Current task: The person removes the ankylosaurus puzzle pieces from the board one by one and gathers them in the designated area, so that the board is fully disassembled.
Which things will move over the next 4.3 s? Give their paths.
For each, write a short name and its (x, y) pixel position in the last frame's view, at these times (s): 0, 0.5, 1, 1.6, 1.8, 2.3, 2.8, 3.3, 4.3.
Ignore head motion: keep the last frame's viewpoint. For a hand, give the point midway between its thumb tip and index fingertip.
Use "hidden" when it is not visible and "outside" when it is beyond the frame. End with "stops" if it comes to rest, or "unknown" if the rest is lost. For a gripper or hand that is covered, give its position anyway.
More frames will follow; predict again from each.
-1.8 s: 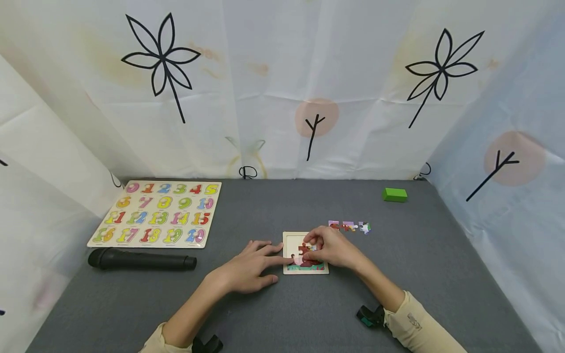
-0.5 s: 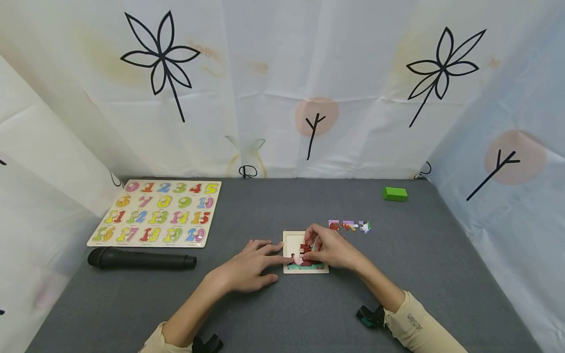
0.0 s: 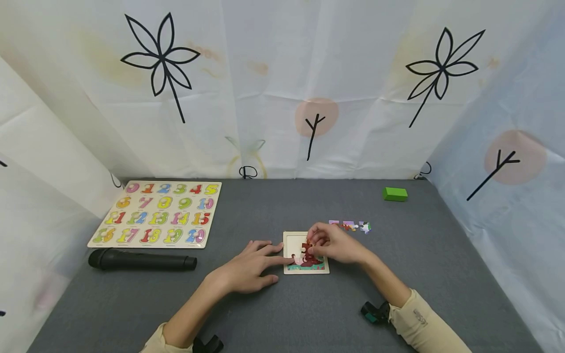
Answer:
red-brown dinosaur body puzzle piece: (307, 248) (324, 242) (349, 235) (351, 239) (351, 239) (351, 239) hidden hidden (352, 238)
right hand: (308, 248) (326, 240) (349, 234) (352, 237) (352, 236) (350, 235) (338, 237) (319, 246) (312, 254)

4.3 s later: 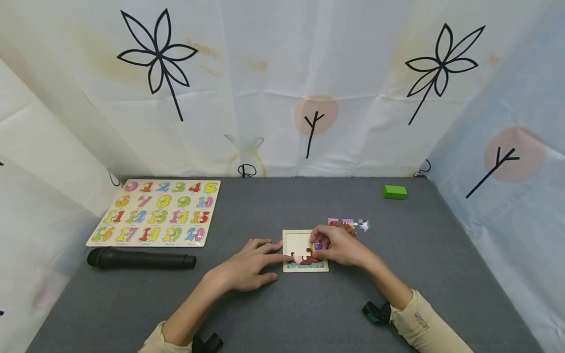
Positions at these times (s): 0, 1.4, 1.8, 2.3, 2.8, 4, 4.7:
blue and purple edge puzzle piece: (316, 247) (328, 236) (346, 227) (363, 228) (367, 237) hidden (368, 238)
right hand: (311, 252) (323, 241) (340, 230) (357, 229) (364, 236) (317, 245) (291, 261)

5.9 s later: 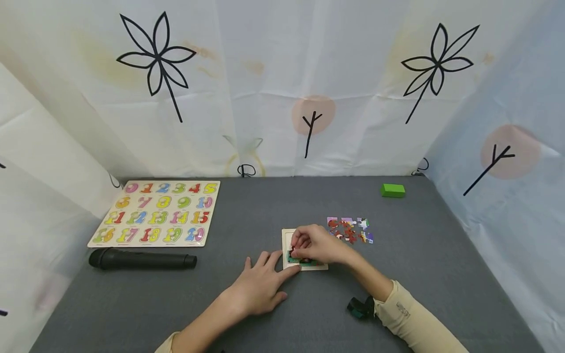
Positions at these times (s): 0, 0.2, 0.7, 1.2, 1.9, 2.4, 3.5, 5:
teal corner puzzle piece with dinosaur tail: (294, 257) (301, 250) (326, 249) (337, 255) stops
red and teal edge puzzle piece: (305, 262) (305, 262) (305, 262) (305, 262) (305, 262) (305, 262) (304, 258) (317, 258)
right hand: (292, 253) (299, 247) (325, 245) (336, 252) (336, 250) (327, 254) (301, 263) (318, 257)

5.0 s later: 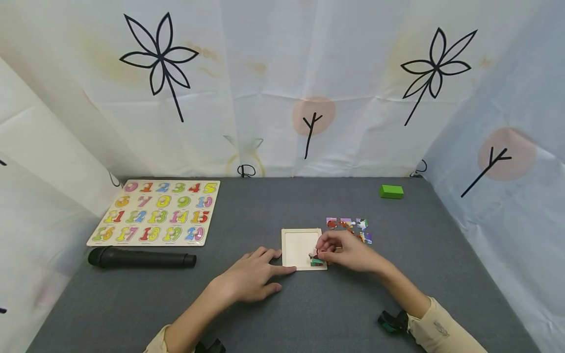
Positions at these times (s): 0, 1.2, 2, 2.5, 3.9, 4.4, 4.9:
red and teal edge puzzle piece: (316, 258) (352, 252) (353, 253) hidden hidden hidden hidden
teal and brown corner puzzle piece: (318, 263) (318, 263) (318, 263) (318, 263) (316, 259) (316, 259) (328, 255)
right hand: (317, 257) (351, 253) (349, 252) (336, 253) (315, 261) (316, 257) (329, 252)

